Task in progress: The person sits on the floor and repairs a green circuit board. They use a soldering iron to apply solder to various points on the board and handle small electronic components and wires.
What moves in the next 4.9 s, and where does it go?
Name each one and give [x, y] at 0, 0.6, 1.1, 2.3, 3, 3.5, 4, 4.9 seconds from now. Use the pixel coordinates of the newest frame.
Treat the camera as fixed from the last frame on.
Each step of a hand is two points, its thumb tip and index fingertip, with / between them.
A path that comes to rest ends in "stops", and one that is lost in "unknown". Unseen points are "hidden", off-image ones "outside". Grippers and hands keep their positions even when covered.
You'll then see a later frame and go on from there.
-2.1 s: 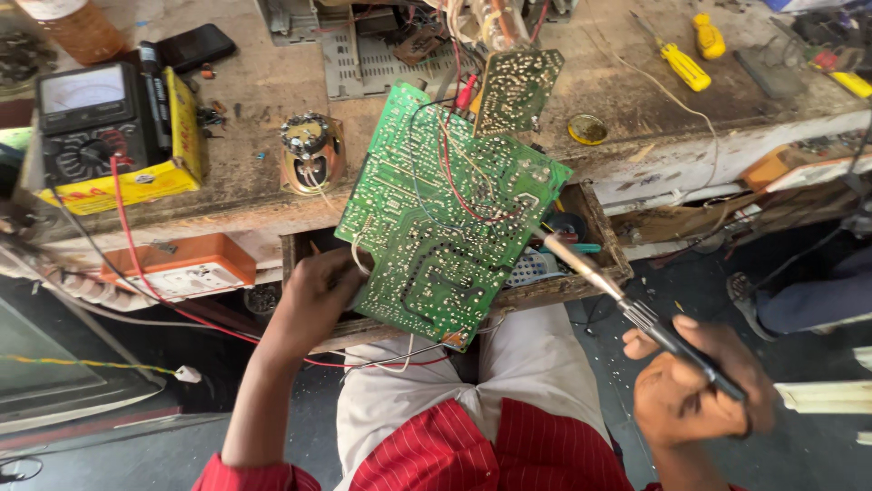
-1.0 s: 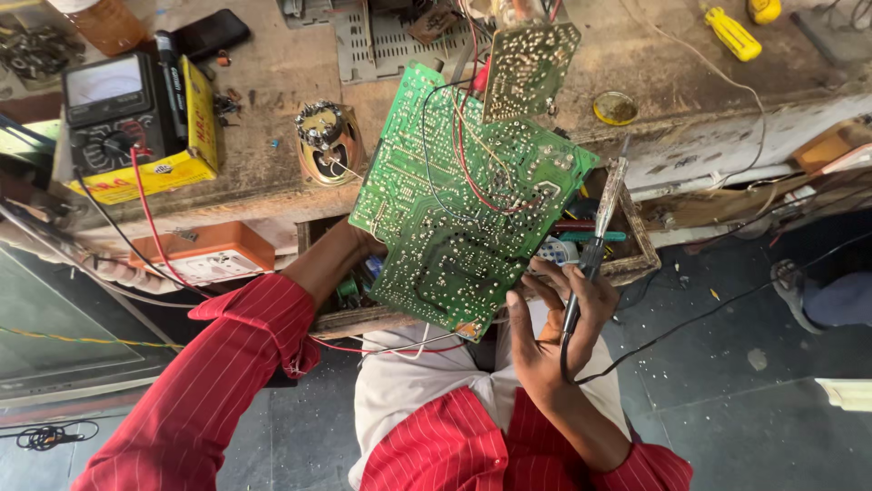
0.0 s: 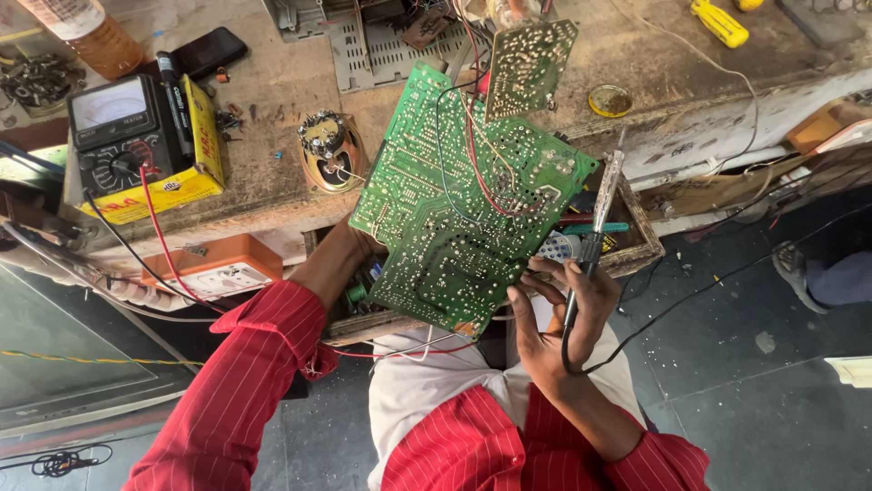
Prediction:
soldering iron with black handle: [594, 243] [590, 239] [724, 108] [737, 214] [589, 319] [590, 316] [576, 334] [604, 320]
left hand: [418, 176]/[445, 180] [418, 181]/[446, 183] [417, 185]/[445, 186] [418, 193]/[443, 199] [427, 195]/[455, 195] stops
right hand: [514, 288]/[566, 264] [550, 290]/[581, 265] [772, 97]/[757, 125] [773, 188]/[758, 203] [622, 354]/[639, 325] [624, 351]/[638, 321] [588, 372]/[615, 344] [644, 358]/[652, 324]

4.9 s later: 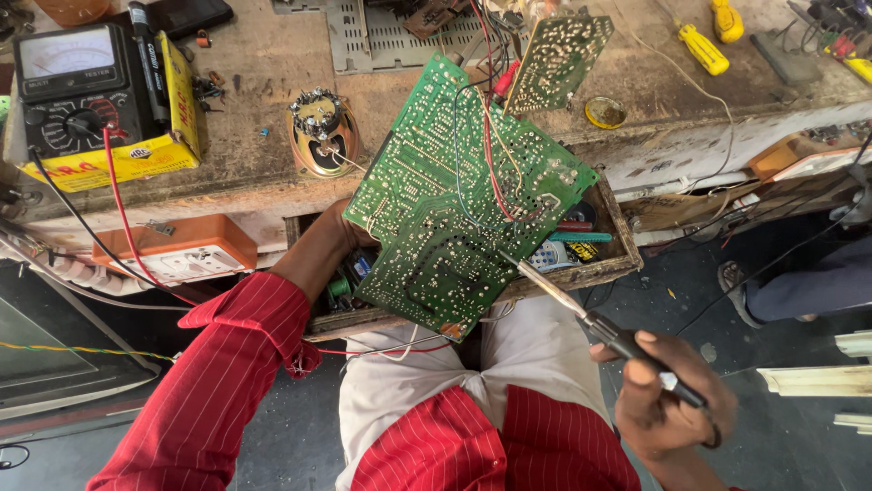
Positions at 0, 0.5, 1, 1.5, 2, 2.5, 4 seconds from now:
soldering iron with black handle: [599, 326] [622, 300] [647, 296] [614, 296] [610, 293] [710, 270] hidden
large green circuit board: [459, 200] [459, 200] [458, 201] [455, 202] [455, 200] [426, 222] [467, 222]
left hand: [417, 188]/[446, 189] [419, 190]/[447, 192] [413, 185]/[440, 188] [413, 175]/[441, 182] [410, 175]/[437, 182] [400, 192]/[420, 191] [279, 358]/[267, 355]
right hand: [639, 364]/[647, 331] [678, 312]/[657, 305] [706, 310]/[679, 306] [670, 298]/[651, 303] [665, 298]/[645, 302] [787, 290]/[738, 294] [588, 360]/[581, 353]

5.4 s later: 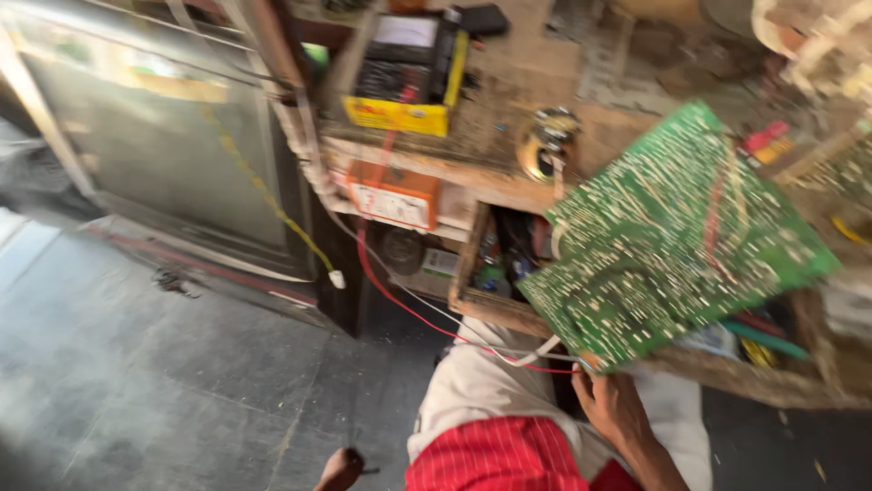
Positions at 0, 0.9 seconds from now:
red multimeter probe with lead: [429, 325] [482, 338]
left hand: [370, 439]/[368, 441] [372, 87]/[358, 78]
right hand: [573, 371]/[579, 366] [599, 426]/[606, 419]

